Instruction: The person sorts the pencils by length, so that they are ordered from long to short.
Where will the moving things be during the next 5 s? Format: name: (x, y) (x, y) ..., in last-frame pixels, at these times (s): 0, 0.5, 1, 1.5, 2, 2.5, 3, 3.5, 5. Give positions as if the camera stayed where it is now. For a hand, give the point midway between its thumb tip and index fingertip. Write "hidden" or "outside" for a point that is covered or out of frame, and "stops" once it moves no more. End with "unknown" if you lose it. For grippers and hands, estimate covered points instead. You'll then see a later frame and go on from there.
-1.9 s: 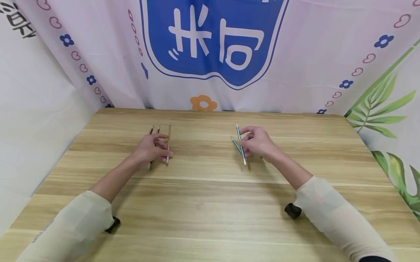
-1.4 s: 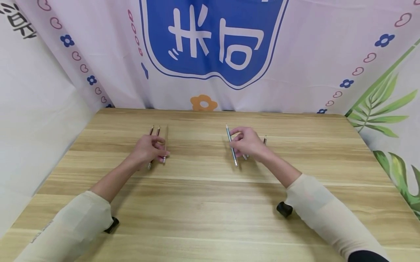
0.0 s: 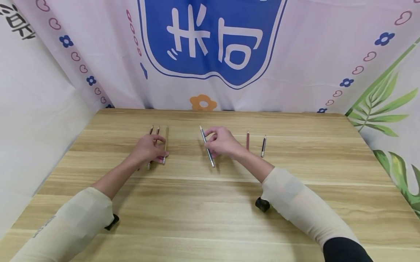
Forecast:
long teal pencil: (207, 146) (206, 146) (205, 147) (200, 147) (194, 146) (187, 145) (182, 146) (177, 145) (173, 144)
right hand: (199, 141) (198, 141) (196, 142) (192, 142) (187, 143) (181, 142) (177, 141) (172, 141) (168, 141)

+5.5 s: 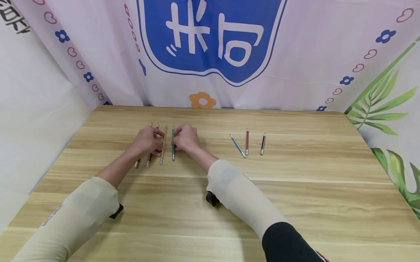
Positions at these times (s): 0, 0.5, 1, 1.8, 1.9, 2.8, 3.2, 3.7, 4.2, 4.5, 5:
left hand: (160, 141) (159, 141) (160, 141) (162, 138) (163, 138) (187, 137) (195, 137) (206, 137) (214, 139) (219, 140) (224, 140)
right hand: (167, 138) (168, 138) (169, 138) (178, 138) (179, 138) (196, 138) (206, 138) (218, 136) (227, 134) (234, 133) (241, 132)

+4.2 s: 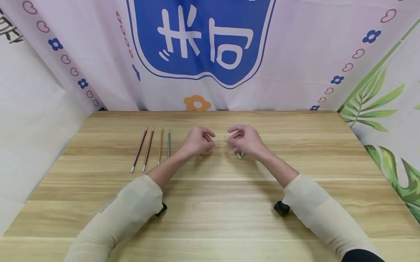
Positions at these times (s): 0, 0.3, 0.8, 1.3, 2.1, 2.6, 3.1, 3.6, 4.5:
short red pencil: (242, 153) (242, 153) (242, 153) (242, 153) (242, 142) (242, 142) (240, 143) (237, 139) (213, 137)
left hand: (209, 141) (214, 142) (219, 142) (229, 139) (238, 136) (237, 138) (239, 134) (239, 132) (216, 130)
right hand: (222, 136) (229, 135) (235, 134) (244, 133) (249, 131) (249, 132) (247, 133) (242, 134) (229, 138)

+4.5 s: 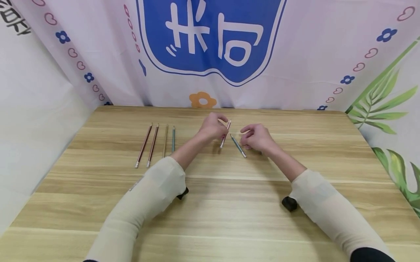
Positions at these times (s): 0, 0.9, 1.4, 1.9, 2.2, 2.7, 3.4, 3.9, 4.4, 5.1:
short red pencil: (225, 135) (201, 136) (193, 137) (186, 139) (184, 140) stops
short teal pencil: (238, 146) (239, 145) (240, 145) (241, 145) (241, 146) (241, 146) (240, 146) (236, 144) (232, 144) (221, 143)
left hand: (221, 128) (198, 129) (189, 130) (182, 132) (180, 134) stops
right hand: (235, 137) (231, 141) (231, 140) (231, 140) (230, 140) (230, 140) (230, 139) (227, 138) (224, 137) (213, 137)

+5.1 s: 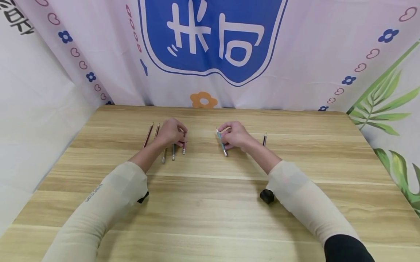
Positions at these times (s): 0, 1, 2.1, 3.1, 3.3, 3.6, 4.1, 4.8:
short teal pencil: (222, 143) (206, 141) (195, 139) (193, 140) (193, 141) (192, 141) (192, 142) (192, 146)
right hand: (214, 136) (198, 136) (189, 134) (188, 136) (188, 137) (188, 138) (188, 137) (199, 136)

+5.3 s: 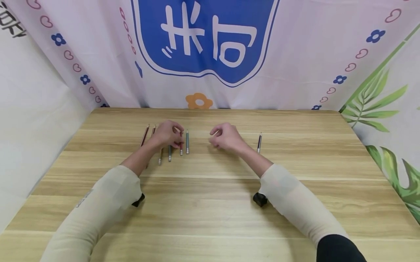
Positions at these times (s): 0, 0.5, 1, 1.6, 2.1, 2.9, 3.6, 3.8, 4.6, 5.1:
short black pencil: (259, 143) (259, 143) (259, 143) (259, 143) (259, 143) (257, 143) (258, 143) (257, 143) (239, 140) (229, 139)
left hand: (178, 136) (182, 134) (191, 134) (201, 135) (207, 136) (187, 134) (185, 136) stops
right hand: (204, 139) (217, 139) (227, 137) (240, 136) (249, 135) (255, 137) (252, 138) (251, 138) (234, 134) (224, 134)

